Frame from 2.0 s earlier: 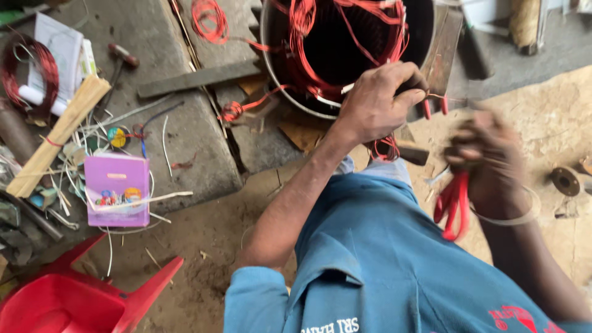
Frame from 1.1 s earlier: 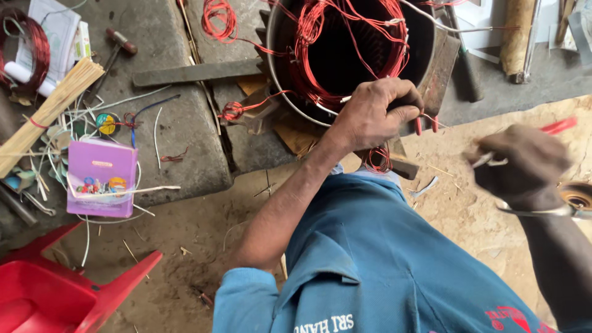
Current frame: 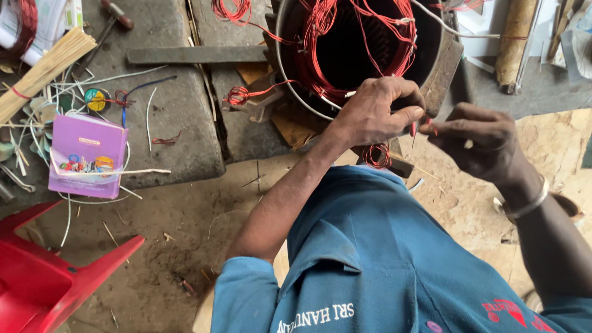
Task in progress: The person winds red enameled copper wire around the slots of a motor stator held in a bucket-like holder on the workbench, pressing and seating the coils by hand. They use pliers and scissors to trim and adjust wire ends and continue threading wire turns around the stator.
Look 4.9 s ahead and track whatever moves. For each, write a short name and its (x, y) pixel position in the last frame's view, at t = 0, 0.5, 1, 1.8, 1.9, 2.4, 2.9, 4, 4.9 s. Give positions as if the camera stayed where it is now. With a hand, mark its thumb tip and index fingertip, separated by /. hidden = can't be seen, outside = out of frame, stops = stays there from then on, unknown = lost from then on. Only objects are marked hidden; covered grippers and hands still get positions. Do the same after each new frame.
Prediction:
red-handled scissors: (470, 142) (483, 140) (422, 111) (526, 60) (502, 50) (515, 129) (484, 121) (495, 106) (456, 104)
left hand: (419, 113)/(418, 109) (412, 110)/(414, 106) (408, 119)/(410, 108) (410, 123)/(417, 113) (406, 121)/(422, 108) (413, 116)/(420, 108) (409, 118)/(416, 108) (408, 114)/(410, 107) (410, 121)/(416, 114)
right hand: (430, 140)/(425, 127) (516, 106)/(488, 117) (427, 120)/(427, 121) (449, 140)/(468, 98) (439, 136)/(454, 102) (497, 94)/(482, 87) (447, 122)/(463, 125) (427, 115)/(437, 105) (444, 114)/(438, 106)

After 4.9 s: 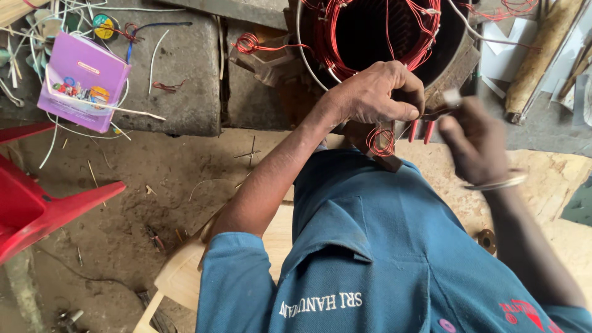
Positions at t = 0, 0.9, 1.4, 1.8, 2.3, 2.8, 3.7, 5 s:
red-handled scissors: (458, 111) (495, 176) (459, 193) (466, 197) (516, 113) (511, 82) (424, 166) (518, 121)
left hand: (410, 118)/(417, 114) (415, 112)/(418, 108) (414, 114)/(410, 107) (412, 115)/(409, 112) (408, 116)/(416, 107) (406, 118)/(416, 114) (403, 112)/(404, 104) (404, 97)/(407, 97)
right hand: (444, 118)/(441, 111) (493, 136)/(503, 111) (463, 134)/(456, 122) (484, 140)/(479, 135) (433, 136)/(458, 112) (427, 128)/(445, 111) (438, 125)/(434, 117) (434, 117)/(462, 89)

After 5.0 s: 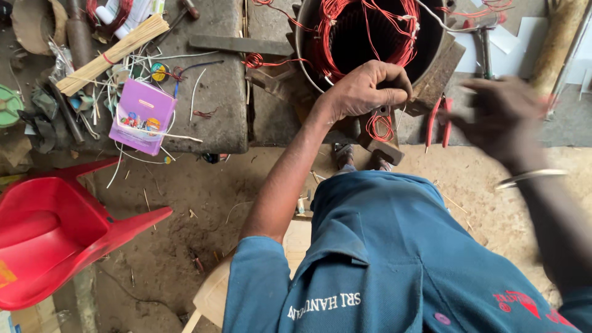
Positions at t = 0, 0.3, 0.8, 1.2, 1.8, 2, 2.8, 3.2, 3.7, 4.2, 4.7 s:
red-handled scissors: (523, 106) (441, 103) (485, 145) (502, 150) (507, 66) (527, 69) (567, 25) outside outside (587, 46) (525, 75)
left hand: (405, 97)/(408, 98) (405, 93)/(405, 94) (409, 98)/(408, 95) (456, 68)/(454, 45) (446, 53)/(458, 46) (464, 58)/(464, 47) (471, 58)/(477, 52) (479, 65)/(474, 59) (476, 61)/(479, 54) (482, 63)/(478, 54) (476, 64)/(469, 59)
right hand: (437, 113)/(459, 84) (414, 95)/(421, 93) (520, 89)/(508, 101) (522, 127)/(509, 117) (478, 63)/(494, 69) (514, 63)/(513, 63) (481, 91)/(512, 58) (504, 63)/(532, 34) (489, 53)/(516, 31) (516, 82)/(542, 58) (494, 97)/(505, 84)

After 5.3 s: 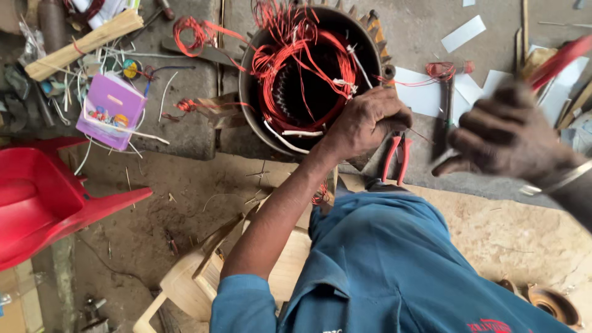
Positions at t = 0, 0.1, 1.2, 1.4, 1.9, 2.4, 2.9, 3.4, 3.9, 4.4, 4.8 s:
red-handled scissors: (513, 97) (517, 85) (475, 165) (466, 131) (549, 105) (494, 95) (508, 120) (516, 49) (421, 151) (417, 151) (469, 143)
left hand: (406, 128)/(405, 121) (408, 127)/(407, 120) (413, 131)/(410, 122) (409, 125)/(409, 120) (407, 129)/(410, 119) (406, 124)/(406, 118) (407, 123)/(406, 114) (410, 120)/(409, 116) (410, 113)/(406, 104) (412, 109)/(409, 106) (412, 114)/(410, 108)
right hand: (424, 158)/(450, 129) (429, 154)/(457, 124) (466, 151)/(458, 153) (415, 147)/(440, 137) (451, 154)/(470, 130) (424, 105)/(445, 95) (437, 157)/(465, 132) (434, 134)/(464, 97) (433, 108)/(429, 133) (401, 152)/(410, 119) (429, 138)/(432, 108)

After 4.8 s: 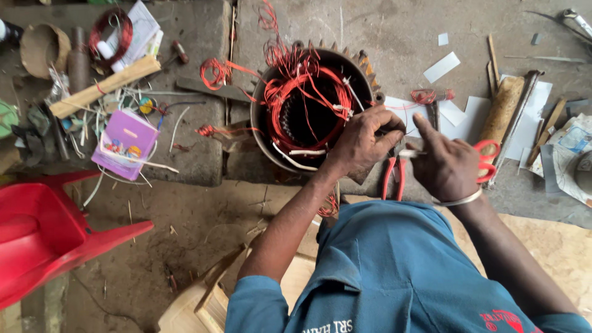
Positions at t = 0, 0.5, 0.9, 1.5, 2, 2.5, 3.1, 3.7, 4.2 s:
red-handled scissors: (453, 159) (436, 151) (491, 105) (405, 165) (453, 140) (510, 131) (447, 148) (445, 172) (474, 141)
left hand: (400, 135)/(399, 130) (406, 137)/(401, 131) (403, 137)/(399, 132) (402, 134)/(400, 129) (401, 135)/(397, 132) (403, 133)/(401, 129) (408, 125)/(405, 120) (412, 128)/(408, 124) (409, 131)/(403, 127)
right hand: (418, 157)/(418, 130) (429, 139)/(431, 144) (420, 165)/(452, 147) (418, 143)/(421, 159) (425, 142)/(437, 149) (451, 151)/(458, 138) (407, 157)/(408, 150) (478, 134)/(461, 137) (430, 145)/(449, 149)

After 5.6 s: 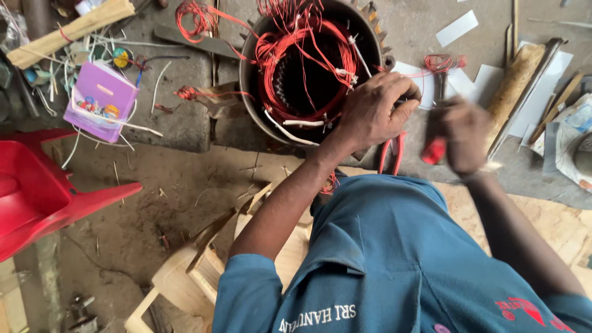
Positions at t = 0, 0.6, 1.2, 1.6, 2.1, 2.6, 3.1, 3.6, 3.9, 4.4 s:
red-handled scissors: (438, 134) (454, 131) (448, 138) (480, 116) (446, 144) (428, 118) (531, 62) (500, 34) (534, 50) (438, 137)
right hand: (455, 108)/(446, 120) (423, 130)/(435, 94) (423, 100)/(421, 118) (430, 123)/(436, 101) (475, 104)/(443, 109) (431, 99)/(424, 113) (439, 113)/(474, 85) (440, 96)/(474, 62) (447, 101)/(480, 65) (439, 110)/(438, 121)

